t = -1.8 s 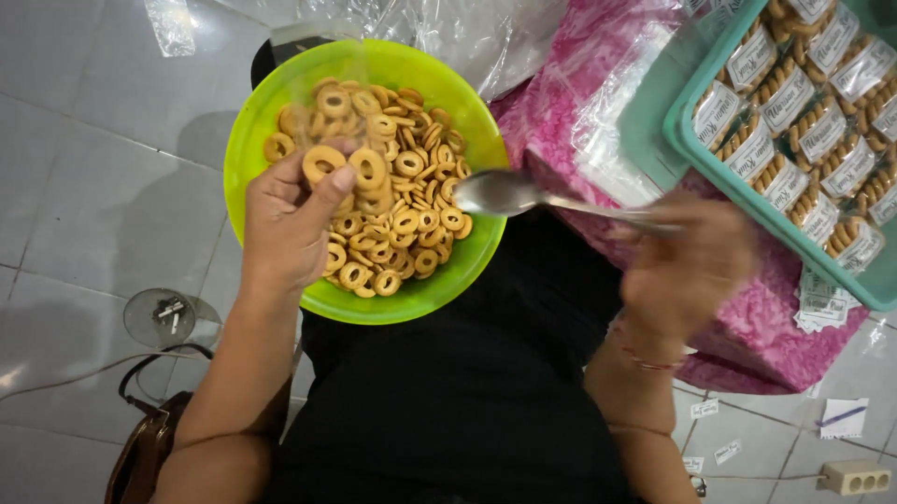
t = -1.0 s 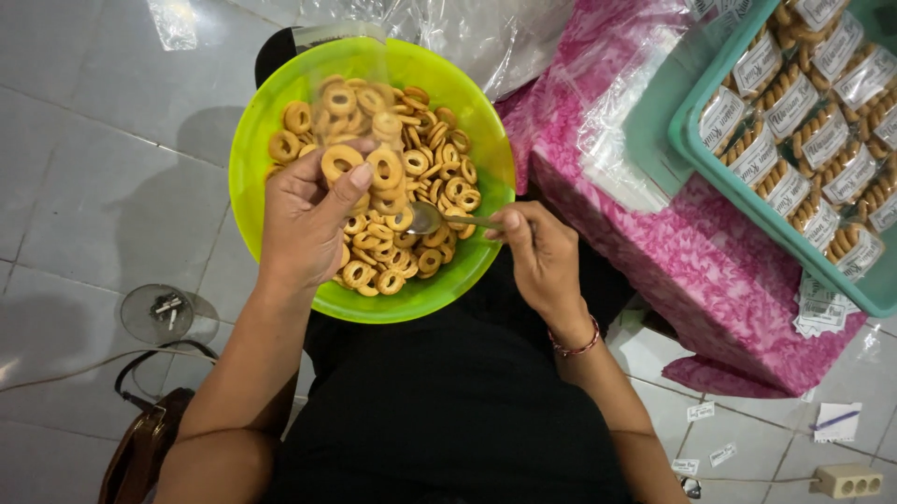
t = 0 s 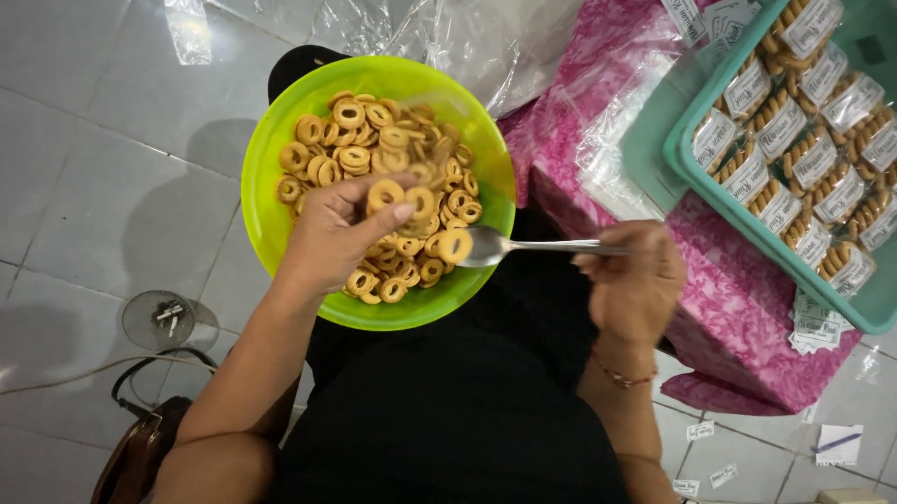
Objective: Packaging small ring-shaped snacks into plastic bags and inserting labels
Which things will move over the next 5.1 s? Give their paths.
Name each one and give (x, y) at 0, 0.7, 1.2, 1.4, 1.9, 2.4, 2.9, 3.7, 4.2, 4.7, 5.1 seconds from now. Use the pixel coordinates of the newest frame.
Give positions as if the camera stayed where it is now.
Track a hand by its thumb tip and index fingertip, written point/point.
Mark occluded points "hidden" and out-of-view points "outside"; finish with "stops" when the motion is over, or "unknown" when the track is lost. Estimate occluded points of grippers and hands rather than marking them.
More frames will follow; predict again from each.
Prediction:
metal spoon: (540, 246) (571, 212) (540, 234) (542, 232) (540, 248) (661, 209) (512, 228) (511, 229) (490, 258) (463, 237) (475, 234)
clear plastic bag of ring snacks: (406, 193) (443, 241) (452, 247) (458, 257) (459, 259) (432, 230) (390, 176) stops
ring-shaped snack: (454, 245) (481, 223) (473, 249) (470, 260) (458, 266) (438, 237) (404, 184) stops
left hand: (411, 215)/(409, 182) (430, 264)/(444, 246) (442, 278)/(453, 260) (441, 281)/(448, 267) (437, 286)/(454, 253) (422, 254)/(429, 227) (392, 201)/(390, 173) stops
right hand: (668, 229)/(616, 236) (694, 231)/(662, 216) (610, 239)/(595, 246) (621, 214)/(603, 220) (644, 329)/(620, 293) (854, 289)/(789, 264) (534, 257)/(528, 246) (584, 222)/(551, 233) (562, 298)/(533, 269) (488, 257)/(479, 253) (536, 242)/(508, 246)

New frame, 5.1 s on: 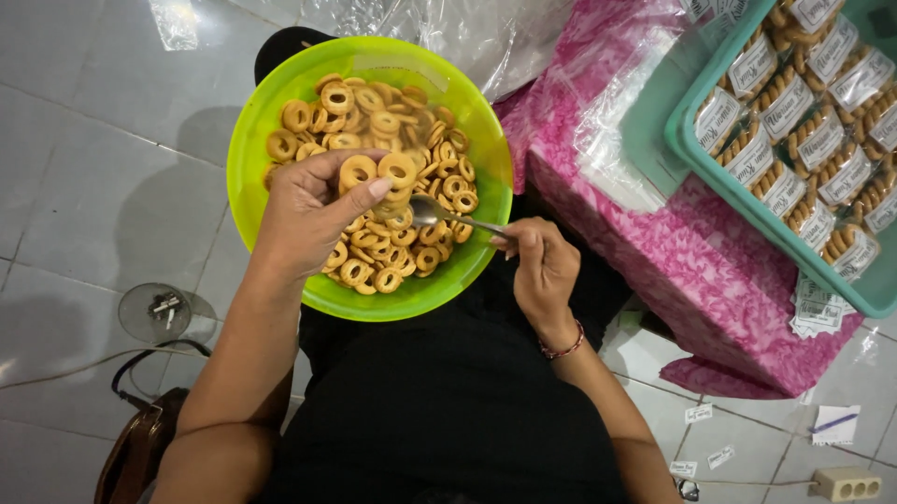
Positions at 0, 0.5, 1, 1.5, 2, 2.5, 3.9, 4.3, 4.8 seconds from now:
metal spoon: (469, 221) (498, 213) (489, 217) (474, 219) (465, 221) (558, 220) (586, 296) (555, 302) (592, 208)
clear plastic bag of ring snacks: (380, 162) (377, 160) (378, 158) (378, 159) (380, 159) (389, 183) (449, 288) (454, 295) (434, 252)
ring-shaped snack: (397, 171) (394, 166) (395, 164) (395, 164) (397, 166) (399, 192) hidden hidden hidden
ring-shaped snack: hidden hidden hidden hidden hidden (480, 203) (421, 282) (436, 286) (422, 244)
left hand: (386, 186)/(381, 157) (384, 182)/(379, 156) (384, 180)/(378, 155) (385, 180)/(380, 154) (385, 182)/(382, 154) (387, 212)/(386, 185) (429, 315)/(453, 290) (435, 320)/(458, 299) (426, 276)/(440, 251)
right hand: (531, 229)/(503, 232) (555, 229)/(528, 233) (526, 231)/(512, 245) (517, 228)/(500, 237) (518, 211)/(496, 224) (717, 232)/(656, 240) (721, 377)/(700, 338) (667, 361)/(646, 327) (775, 273)/(745, 265)

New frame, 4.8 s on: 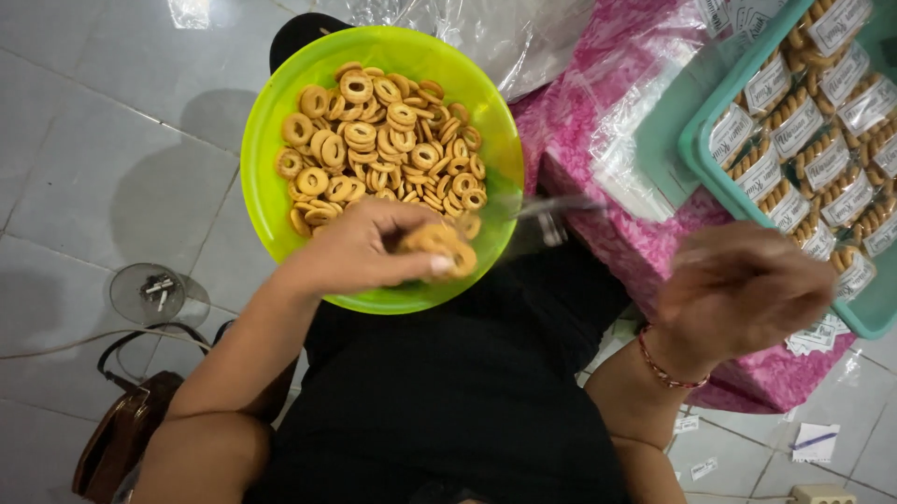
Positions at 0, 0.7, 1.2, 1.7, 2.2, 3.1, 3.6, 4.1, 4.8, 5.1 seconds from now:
metal spoon: (610, 213) (514, 242) (495, 241) (488, 233) (495, 235) (516, 247) (595, 218) (602, 168) (706, 177) (596, 211)
clear plastic bag of ring snacks: (448, 248) (381, 146) (371, 143) (396, 156) (410, 160) (411, 171) (437, 197) (450, 233) (441, 214) (389, 143)
ring-shaped snack: (437, 239) (360, 140) (350, 141) (378, 150) (391, 159) (395, 168) (422, 199) (437, 233) (424, 213) (370, 147)
ring-shaped snack: hidden hidden hidden (420, 225) (430, 228) (447, 246) (508, 214) (510, 177) (457, 221) (406, 136)
left hand: (440, 270)/(454, 247) (393, 166)/(384, 144) (387, 159)/(377, 132) (402, 147)/(413, 133) (417, 157)/(423, 151) (428, 179)/(429, 160) (444, 224)/(454, 199) (443, 259)/(457, 245) (440, 242)/(441, 233) (411, 161)/(403, 115)
right hand: (787, 284)/(757, 275) (556, 218)/(545, 239) (534, 221)/(521, 241) (552, 218)/(523, 227) (574, 220)/(537, 229) (619, 234)/(572, 237) (749, 213)/(696, 218) (753, 162)/(715, 155) (896, 308)/(844, 271) (526, 267)/(522, 263)

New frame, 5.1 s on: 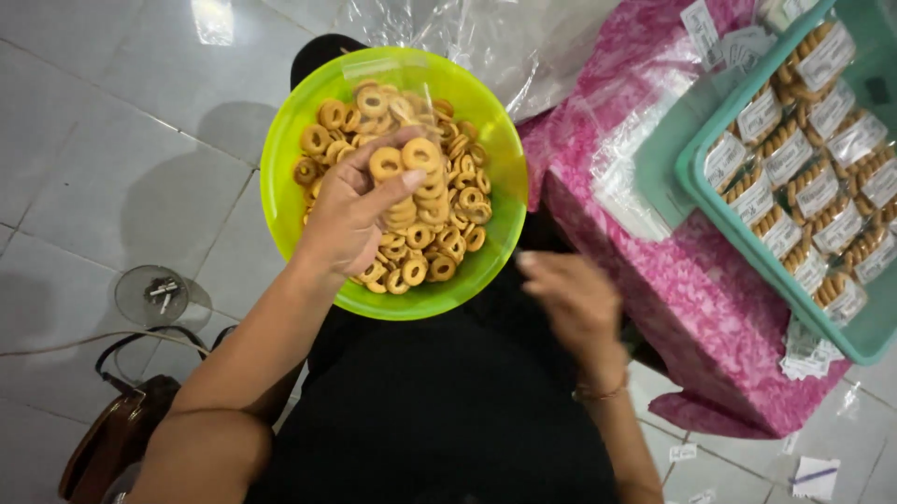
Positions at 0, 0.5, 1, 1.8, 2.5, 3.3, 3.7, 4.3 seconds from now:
metal spoon: (598, 234) (495, 264) stops
clear plastic bag of ring snacks: (405, 161) (457, 198) (463, 202) (424, 196) (423, 194) (423, 194) (444, 190) (444, 191)
teal plastic basket of snack packets: (838, 172) (838, 172) (838, 172) (813, 194) (803, 178) stops
left hand: (425, 179)/(419, 136) (471, 199)/(470, 178) (459, 201)/(460, 188) (419, 190)/(426, 177) (406, 190)/(416, 177) (412, 186)/(419, 172) (437, 179)/(450, 163) (463, 180)/(456, 166)
right hand: (528, 284)/(524, 280) (488, 196)/(492, 162) (524, 208)/(536, 176) (683, 234)/(692, 211) (797, 334)/(820, 338) (778, 354)/(833, 357) (811, 360)/(836, 363) (889, 412)/outside

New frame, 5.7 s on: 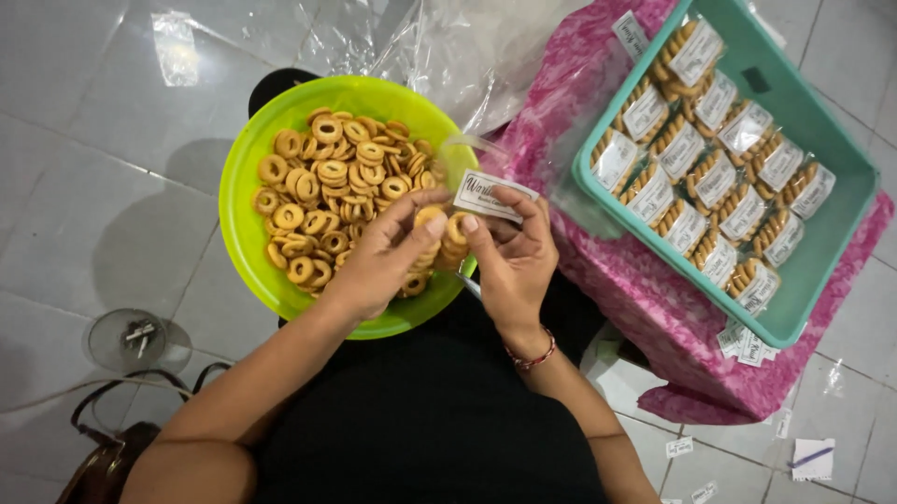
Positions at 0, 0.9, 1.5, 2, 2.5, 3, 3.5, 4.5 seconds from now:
white printed paper label: (495, 197) (529, 189) (515, 168) (482, 211) (473, 239) (466, 252) (464, 250) (456, 248)
left hand: (438, 221)/(450, 195) (436, 235)/(453, 208) (427, 247)/(447, 213) (432, 251)/(448, 217) (439, 262)/(456, 218) (443, 266)/(459, 228) (445, 262)/(460, 228) (446, 274)/(459, 227)
right hand: (467, 222)/(497, 192) (537, 200)/(528, 179) (548, 175)/(541, 157) (519, 198)/(505, 187) (501, 233)/(484, 224) (491, 255)/(462, 248) (479, 252)/(458, 240) (474, 249)/(452, 236)

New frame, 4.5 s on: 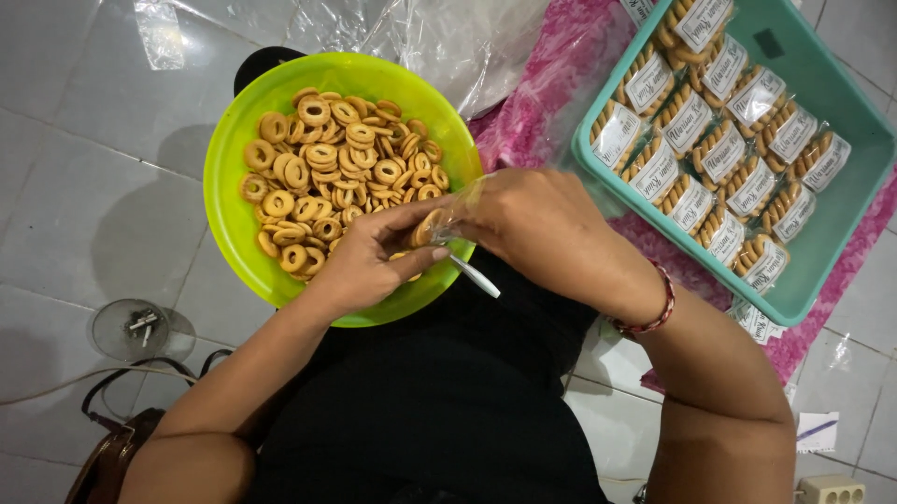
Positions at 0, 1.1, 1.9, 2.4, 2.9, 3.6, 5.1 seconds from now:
clear plastic bag of ring snacks: (442, 224) (445, 223) (438, 202) (435, 213) (423, 215) (434, 207) (426, 205)
white printed paper label: (448, 232) (457, 235) (436, 218) (438, 227) (426, 232) (423, 219) (418, 218)
left hand: (440, 258)/(453, 208) (442, 250)/(455, 212) (424, 216)/(443, 183) (440, 217)/(424, 178) (422, 188)/(418, 198) (429, 190)/(430, 185) (415, 193)/(389, 201)
right hand: (467, 233)/(444, 219) (479, 232)/(460, 217) (500, 165)/(551, 82) (438, 203)/(443, 203) (451, 184)/(452, 199) (446, 200)/(445, 190) (448, 200)/(469, 204)

